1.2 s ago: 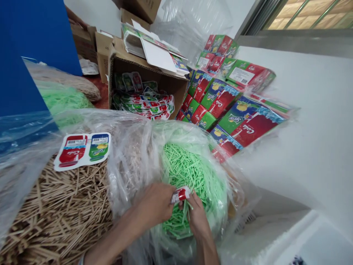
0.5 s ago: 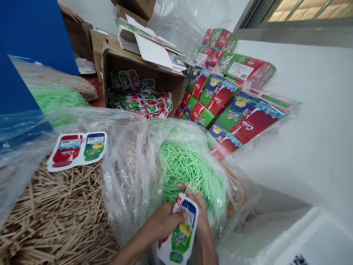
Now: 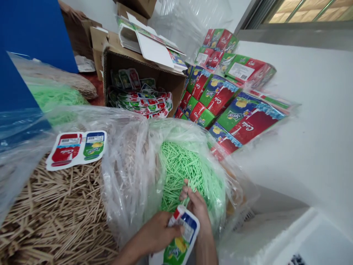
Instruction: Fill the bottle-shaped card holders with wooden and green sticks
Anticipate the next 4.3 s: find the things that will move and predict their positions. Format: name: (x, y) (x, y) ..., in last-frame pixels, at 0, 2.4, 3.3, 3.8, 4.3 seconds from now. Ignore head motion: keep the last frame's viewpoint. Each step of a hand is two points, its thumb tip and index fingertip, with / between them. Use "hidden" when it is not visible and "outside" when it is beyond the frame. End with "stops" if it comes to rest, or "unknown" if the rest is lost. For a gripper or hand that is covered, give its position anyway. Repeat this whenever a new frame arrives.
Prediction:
bottle-shaped Cola and Sprite card holder: (176, 239) (68, 254) outside outside outside
bunch of green sticks: (187, 199) (181, 208) outside outside outside
left hand: (182, 231)/(178, 236) (75, 236)/(72, 221) outside outside outside
right hand: (187, 187)/(187, 183) (186, 195)/(184, 188) outside outside outside

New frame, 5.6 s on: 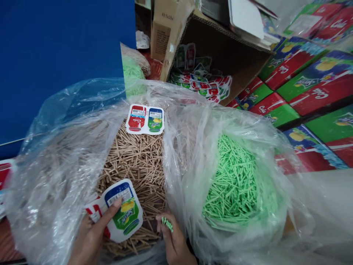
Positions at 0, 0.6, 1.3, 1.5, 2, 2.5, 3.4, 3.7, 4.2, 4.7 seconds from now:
bottle-shaped Cola and Sprite card holder: (116, 211) (114, 214) (147, 214) (153, 215) (152, 214) (150, 212) (147, 218) (139, 227) (137, 235) (143, 233)
bunch of green sticks: (168, 224) (167, 225) (182, 206) (177, 205) (231, 197) (247, 203) (171, 203) (162, 235) hidden hidden
left hand: (124, 199)/(119, 193) (124, 203)/(120, 200) (148, 215)/(142, 228) (149, 215)/(144, 230) unknown
right hand: (165, 226)/(155, 219) (164, 228)/(154, 219) (183, 202)/(178, 197) (178, 201)/(172, 197) (231, 189)/(224, 183) (247, 194)/(239, 188) (168, 199)/(160, 200) (158, 241)/(143, 229) (162, 251)/(150, 232) (162, 244)/(161, 214)

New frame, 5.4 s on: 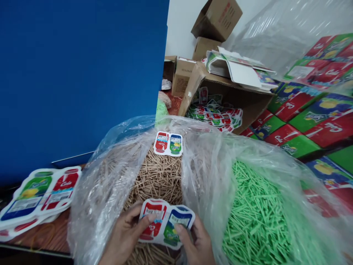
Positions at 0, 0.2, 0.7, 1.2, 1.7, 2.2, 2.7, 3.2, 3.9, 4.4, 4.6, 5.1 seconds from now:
bottle-shaped Cola and Sprite card holder: (165, 223) (169, 225) (173, 226) (168, 224) (124, 152) (128, 154) stops
bottle-shaped Cola and Sprite card holder: (168, 144) (168, 144) (168, 144) (168, 144) (168, 144) (168, 144) (168, 142) (169, 141) (159, 199) (100, 212) (85, 207) (87, 212)
left hand: (157, 218)/(159, 211) (161, 220)/(162, 215) (166, 220)/(166, 211) (163, 219)/(164, 211) (121, 146)/(118, 144) (158, 137)/(155, 133) (160, 137)/(157, 133) (162, 133)/(159, 129) (146, 187)/(140, 191) (88, 207)/(79, 207) (72, 204)/(65, 205) (78, 206)/(75, 197)
right hand: (179, 223)/(175, 213) (180, 219)/(175, 211) (186, 222)/(181, 214) (180, 224)/(174, 214) (137, 152)/(137, 145) (164, 183)/(158, 177) (193, 215)/(186, 211) (190, 215)/(183, 211) (180, 213)/(176, 198) (164, 263)/(159, 248) (167, 259)/(158, 252) (125, 258)/(125, 236)

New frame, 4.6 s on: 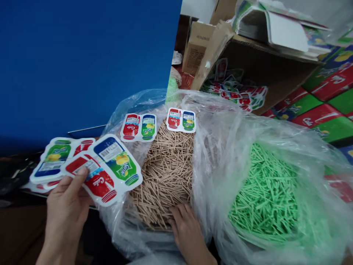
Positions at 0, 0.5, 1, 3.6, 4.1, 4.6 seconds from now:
bottle-shaped Cola and Sprite card holder: (104, 170) (105, 175) (126, 258) hidden hidden (155, 239)
left hand: (92, 167)/(85, 166) (96, 169)/(93, 161) (119, 250)/(138, 241) unknown
right hand: (176, 219)/(169, 213) (140, 214)/(139, 198) (144, 213)/(138, 197) (142, 198)/(139, 191) (157, 203)/(152, 199) (150, 233)/(148, 222)

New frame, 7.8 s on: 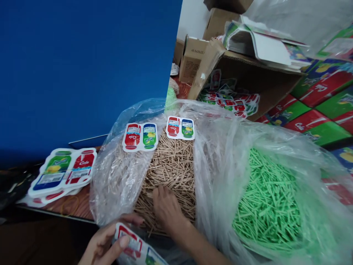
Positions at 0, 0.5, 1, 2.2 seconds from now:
bottle-shaped Cola and Sprite card holder: hidden (155, 241) (163, 222) (172, 239)
bunch of wooden sticks: hidden (171, 193) hidden (194, 193)
right hand: (159, 199)/(155, 198) (173, 189)/(170, 198) unknown

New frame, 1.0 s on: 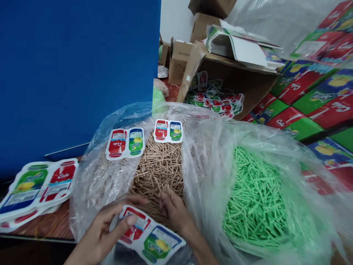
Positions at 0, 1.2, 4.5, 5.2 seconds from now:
bottle-shaped Cola and Sprite card holder: (148, 236) (160, 252) (157, 212) (165, 222)
bunch of wooden sticks: hidden (182, 199) (195, 207) (176, 188)
left hand: (136, 211)/(142, 213) (148, 240)/(154, 236) (155, 197)/(150, 202) (168, 212)/(166, 211)

